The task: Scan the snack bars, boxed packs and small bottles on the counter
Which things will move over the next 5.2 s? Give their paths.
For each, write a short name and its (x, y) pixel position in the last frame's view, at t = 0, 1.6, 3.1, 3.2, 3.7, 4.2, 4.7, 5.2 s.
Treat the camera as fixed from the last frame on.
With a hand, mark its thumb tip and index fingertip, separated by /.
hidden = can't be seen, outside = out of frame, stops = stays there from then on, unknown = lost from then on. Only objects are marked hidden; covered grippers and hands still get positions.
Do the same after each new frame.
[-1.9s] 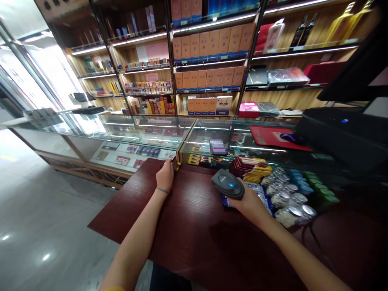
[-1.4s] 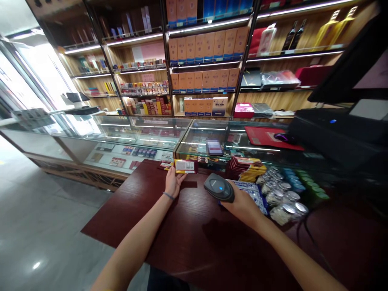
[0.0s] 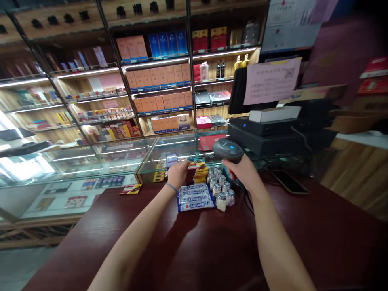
black handheld barcode scanner: hidden hidden (180, 183) (180, 184) (175, 194) (195, 167) (234, 152) (248, 149)
yellow and dark red snack bar: (131, 189) (134, 185) (142, 183) (148, 183) (150, 182) (146, 177) (178, 156) (201, 164)
left hand: (187, 167)/(190, 164) (143, 187)/(142, 183) (127, 186)/(131, 181) (132, 186)/(135, 181) (135, 185)/(139, 181) (142, 179)/(136, 174) (181, 159)/(181, 156) (203, 168)/(207, 164)

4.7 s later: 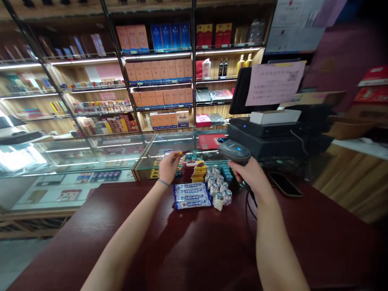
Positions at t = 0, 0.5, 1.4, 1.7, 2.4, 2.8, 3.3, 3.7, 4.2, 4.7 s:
black handheld barcode scanner: (235, 153) (250, 151) (227, 155) (216, 160) (228, 154) (242, 151) (241, 149) (198, 165) (168, 198) (171, 189)
yellow and dark red snack bar: (177, 154) (200, 163) (193, 164) (193, 164) (193, 164) (200, 163) (195, 165) (148, 181) (142, 185) (130, 180)
left hand: (180, 157)/(181, 154) (202, 167)/(206, 163) (172, 184)/(175, 176) (164, 201)/(168, 195) (187, 178)/(192, 169) (202, 169)/(206, 163) (190, 172)/(194, 166) (144, 183)/(142, 182) (137, 188)/(135, 189) (125, 186)/(124, 182)
right hand: (227, 162)/(232, 164) (239, 160)/(249, 165) (220, 167)/(228, 173) (210, 172)/(217, 176) (222, 164)/(230, 170) (234, 161)/(241, 168) (229, 158)/(237, 167) (189, 175)/(193, 172) (170, 208)/(170, 197) (172, 200)/(174, 190)

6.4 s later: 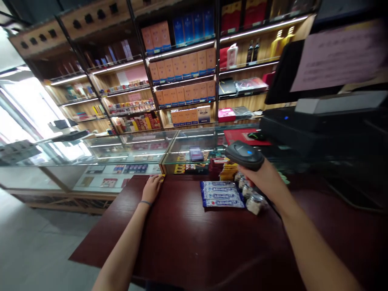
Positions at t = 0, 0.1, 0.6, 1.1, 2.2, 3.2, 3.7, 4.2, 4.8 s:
black handheld barcode scanner: (244, 156) (255, 154) (314, 146) (319, 144) (198, 190) (208, 180) (214, 174) (211, 178) (236, 161)
yellow and dark red snack bar: hidden hidden hidden (230, 162) (169, 177) (146, 172) (157, 178) stops
left hand: (162, 181)/(164, 175) (169, 177)/(171, 171) (231, 168)/(236, 160) (229, 168)/(234, 164) (167, 179)/(165, 180) (145, 178)/(145, 173) (158, 184)/(162, 180) (163, 184)/(162, 178) (168, 177)/(169, 172)
right hand: (241, 166)/(244, 160) (247, 164)/(251, 161) (295, 156)/(308, 167) (298, 154)/(310, 165) (201, 200)/(199, 186) (208, 190)/(208, 178) (212, 185)/(212, 170) (210, 186)/(211, 177) (232, 171)/(234, 159)

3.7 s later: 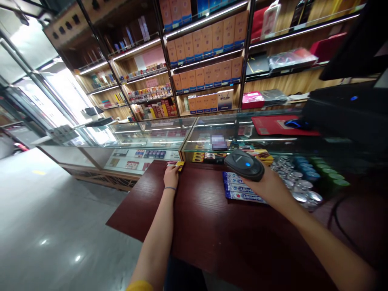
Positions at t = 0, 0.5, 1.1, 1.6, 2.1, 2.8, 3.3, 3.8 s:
black handheld barcode scanner: (244, 166) (240, 169) (277, 152) (352, 139) (374, 136) (326, 139) (248, 163) (227, 178)
yellow and dark red snack bar: hidden hidden hidden (262, 154) (261, 155) (208, 164) (193, 163) (193, 163)
left hand: (177, 170)/(181, 167) (182, 171)/(181, 165) (189, 165)/(189, 159) (251, 161)/(258, 152) (260, 162)/(267, 159) (207, 167)/(203, 164) (191, 166)/(189, 165) (191, 166)/(190, 164)
right hand: (241, 177)/(241, 161) (239, 178)/(239, 168) (272, 163)/(274, 149) (337, 152)/(349, 153) (350, 150)/(366, 154) (308, 153)/(320, 157) (244, 172)/(246, 159) (230, 190)/(226, 177)

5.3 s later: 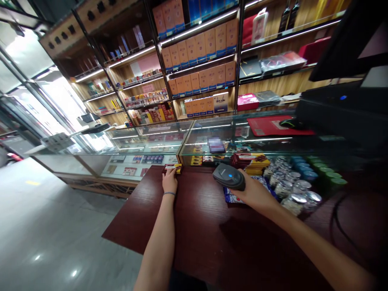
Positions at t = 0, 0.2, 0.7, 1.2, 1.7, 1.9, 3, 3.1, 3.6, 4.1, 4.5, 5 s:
black handheld barcode scanner: (229, 177) (230, 176) (248, 164) (306, 143) (375, 134) (371, 133) (244, 165) (231, 174) (228, 179) (230, 176) (244, 165) (242, 167)
yellow and dark red snack bar: hidden hidden hidden hidden (260, 158) (258, 159) (195, 168) (194, 168) (194, 168) (193, 166) (176, 158) (173, 167)
left hand: (176, 176)/(178, 169) (174, 177)/(178, 169) (185, 168)/(184, 163) (219, 160)/(220, 151) (255, 164)/(262, 154) (254, 166)/(263, 161) (194, 170)/(191, 170) (193, 170)/(191, 170) (192, 170)/(190, 169) (191, 169)/(190, 169) (173, 163)/(173, 160) (173, 174)/(177, 171)
right hand: (231, 189)/(230, 177) (231, 188)/(230, 176) (246, 174)/(244, 164) (293, 157)/(307, 165) (345, 148)/(365, 164) (342, 147)/(360, 162) (240, 176)/(242, 162) (232, 185)/(233, 171) (231, 190)/(230, 179) (233, 188)/(230, 175) (241, 176)/(241, 163) unknown

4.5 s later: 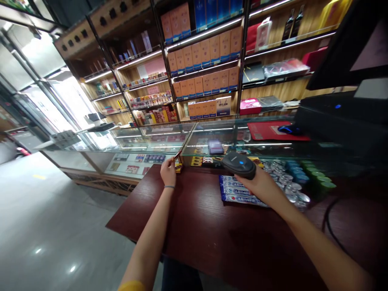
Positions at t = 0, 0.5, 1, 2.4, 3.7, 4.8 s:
black handheld barcode scanner: (239, 166) (237, 167) (236, 169) (352, 141) (230, 170) (227, 174)
yellow and dark red snack bar: (176, 157) (174, 166) (174, 165) (173, 165) (173, 165) hidden
yellow and dark red snack bar: hidden hidden hidden (256, 162) (190, 168) (179, 162)
left hand: (174, 162)/(174, 159) (174, 172)/(177, 170) (175, 174)/(177, 166) (259, 173)/(262, 161) (187, 168)/(185, 169) (176, 164)/(175, 163)

